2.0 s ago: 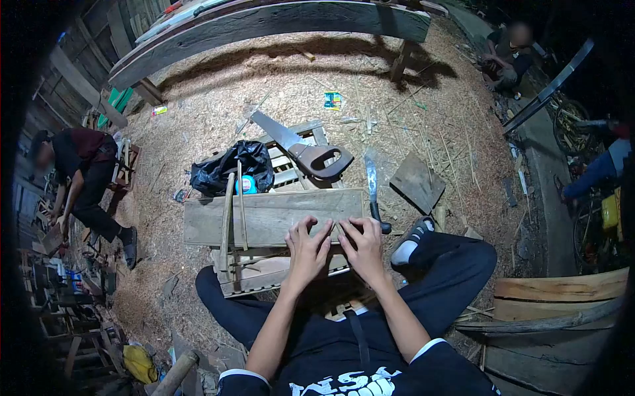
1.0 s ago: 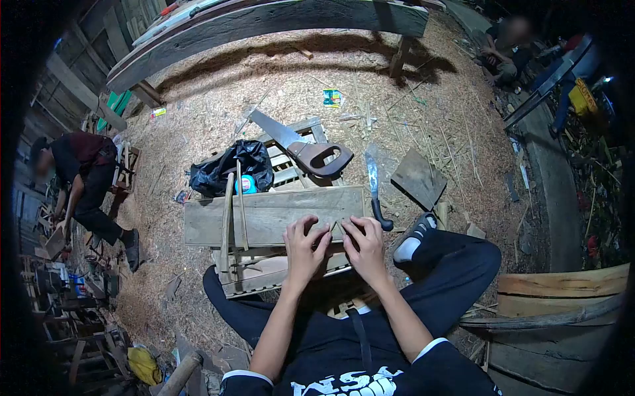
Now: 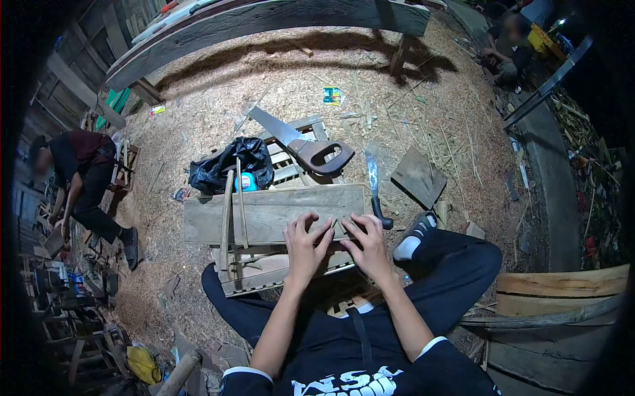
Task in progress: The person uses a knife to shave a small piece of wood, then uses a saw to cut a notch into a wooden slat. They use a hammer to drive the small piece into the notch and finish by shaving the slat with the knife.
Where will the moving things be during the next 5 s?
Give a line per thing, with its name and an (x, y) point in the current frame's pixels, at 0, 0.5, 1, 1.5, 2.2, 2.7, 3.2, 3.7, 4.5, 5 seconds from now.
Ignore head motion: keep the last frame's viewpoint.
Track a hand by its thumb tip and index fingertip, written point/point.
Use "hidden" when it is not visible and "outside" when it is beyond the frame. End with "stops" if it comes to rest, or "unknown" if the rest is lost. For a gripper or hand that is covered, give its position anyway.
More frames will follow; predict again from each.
hand saw with brown handle: (301, 145) (301, 145) (301, 145) (319, 152) (364, 172) (371, 190) (381, 209) (380, 209) (372, 202) (367, 205)
thin bamboo slat: (333, 225) (333, 225) (320, 219) (320, 218) (337, 204) (342, 222) (354, 210) (358, 207) (352, 195) (352, 196)
left hand: (331, 231)/(329, 218) (331, 229)/(329, 218) (319, 222)/(317, 215) (320, 222)/(316, 216) (340, 203)/(336, 193) (342, 222)/(338, 215) (358, 208)/(355, 199) (357, 210)/(354, 201) (353, 205)/(353, 189) (350, 205)/(353, 189)
right hand: (344, 241)/(344, 219) (344, 238)/(343, 218) (318, 179)/(323, 161) (330, 186)/(335, 174) (361, 208)/(371, 202) (366, 230)/(375, 227) (379, 238)/(387, 234) (380, 244)/(386, 242) (386, 240)/(383, 245) (381, 243)/(379, 248)

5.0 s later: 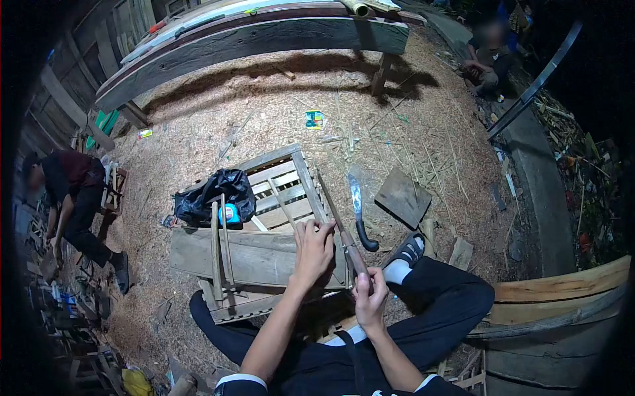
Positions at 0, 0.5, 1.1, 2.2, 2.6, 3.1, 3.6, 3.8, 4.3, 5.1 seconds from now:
hand saw with brown handle: (345, 235) (345, 232) (346, 237) (343, 246) (343, 242) (344, 249) (342, 246) (346, 253) (343, 240) (346, 252)
right hand: (361, 271)/(360, 275) (356, 269)/(357, 252) (351, 275)/(358, 258) (351, 279)/(357, 263) (355, 279)/(357, 267) (356, 282)/(361, 266) (353, 276)/(358, 263) (360, 285)/(363, 270) (354, 277)/(359, 263) (359, 287)/(363, 271)

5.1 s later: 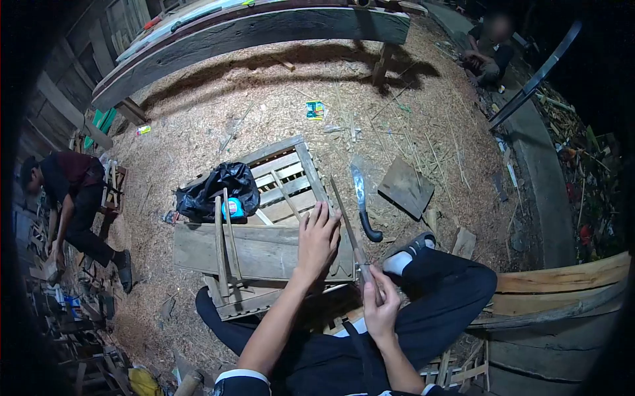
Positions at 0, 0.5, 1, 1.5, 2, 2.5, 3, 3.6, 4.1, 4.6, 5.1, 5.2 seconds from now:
right hand: (368, 279)/(371, 263) (360, 272)/(365, 258) (372, 279)/(373, 265) (370, 273)/(372, 258) (365, 270)/(367, 258) (366, 281)/(368, 266) (366, 282)/(368, 269) (365, 265)/(367, 254) (373, 282)/(374, 268) (367, 267)/(368, 255) (376, 284)/(374, 273) (367, 268)/(366, 256)

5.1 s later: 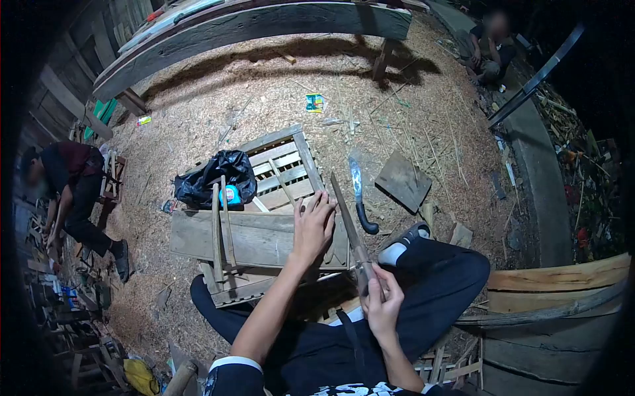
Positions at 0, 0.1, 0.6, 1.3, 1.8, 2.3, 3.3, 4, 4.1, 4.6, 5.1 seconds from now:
hand saw with brown handle: (356, 243) (349, 226) (354, 242) (349, 231) (355, 243) (356, 232) (347, 233) (346, 235) (347, 236) (346, 219) (346, 222)
thin bamboo slat: (334, 203) (333, 204) (334, 204) (333, 203) (334, 204) (334, 203) (333, 209) (333, 210) (333, 208) (336, 213) (328, 225)
left hand: (333, 209)/(334, 197) (332, 212)/(333, 201) (332, 211)/(334, 200) (331, 212)/(333, 202) (333, 208)/(335, 198) (332, 211)/(333, 199) (333, 216)/(333, 206) (332, 214)/(332, 204) (333, 215)/(332, 205) (334, 218)/(334, 206) (317, 209)/(319, 198)
right hand: (370, 272)/(368, 262) (361, 255)/(361, 244) (367, 273)/(365, 263) (362, 260)/(362, 249) (367, 258)/(366, 247) (375, 265)/(373, 257) (360, 267)/(361, 256) (358, 267)/(359, 255) (359, 270)/(360, 259) (361, 252)/(362, 241) (359, 253)/(361, 240)

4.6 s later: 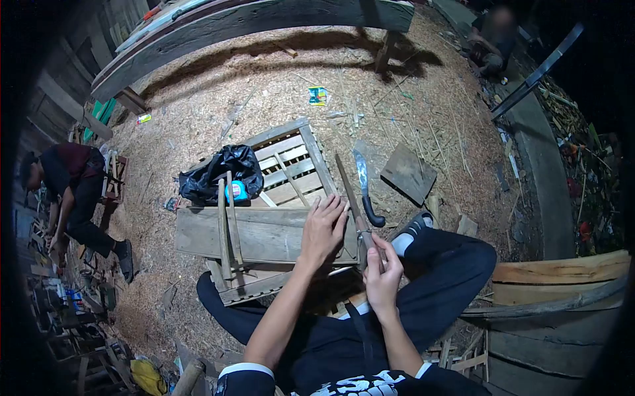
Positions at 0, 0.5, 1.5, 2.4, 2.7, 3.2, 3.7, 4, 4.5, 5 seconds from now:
hand saw with brown handle: (357, 213) (356, 216) (356, 217) (348, 212) (334, 193) (301, 170) (306, 174) stops
thin bamboo slat: (345, 207) (338, 219) (337, 222) (326, 214) (296, 213) (278, 226) (294, 221) (291, 226) (282, 238) (278, 235)
left hand: (344, 211)/(343, 199) (327, 203)/(328, 192) (338, 255)/(333, 237) (317, 250)/(327, 226) (292, 246)/(291, 220) (276, 247)/(270, 229) (290, 244)/(285, 228) (290, 250)/(284, 234) (282, 259)/(276, 244) (276, 257)/(270, 243)
right hand: (373, 246)/(373, 234) (371, 246)/(372, 234) (366, 250)/(369, 237) (367, 253)/(366, 237) (356, 241)/(358, 221) (313, 197)/(308, 180) (340, 219)/(350, 192) (339, 228)/(364, 200) (338, 239)/(356, 217) (318, 248)/(335, 233)

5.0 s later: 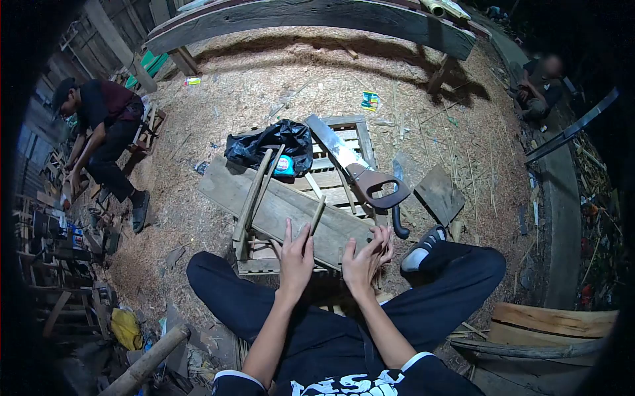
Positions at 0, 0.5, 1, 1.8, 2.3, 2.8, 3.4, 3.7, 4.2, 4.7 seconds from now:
hand saw with brown handle: (355, 167) (355, 167) (354, 166) (408, 205) (404, 206) (403, 204) (401, 206) (400, 207) (401, 218) (399, 219)
thin bamboo slat: (317, 216) (320, 214) (352, 203) (383, 200) (385, 194) stops
left hand: (310, 237)/(307, 222) (313, 236)/(310, 222) (341, 225)/(341, 210) (377, 206)/(372, 200) (376, 205)/(386, 184) (381, 204)/(388, 188) unknown
right hand: (352, 238)/(372, 227) (342, 240)/(361, 231) (366, 196)/(375, 190) (415, 239)/(415, 247) (408, 239)/(409, 250) (406, 235)/(407, 246) (405, 229)/(409, 220) (403, 230)/(408, 222) (401, 240)/(407, 231) (399, 244)/(407, 235)

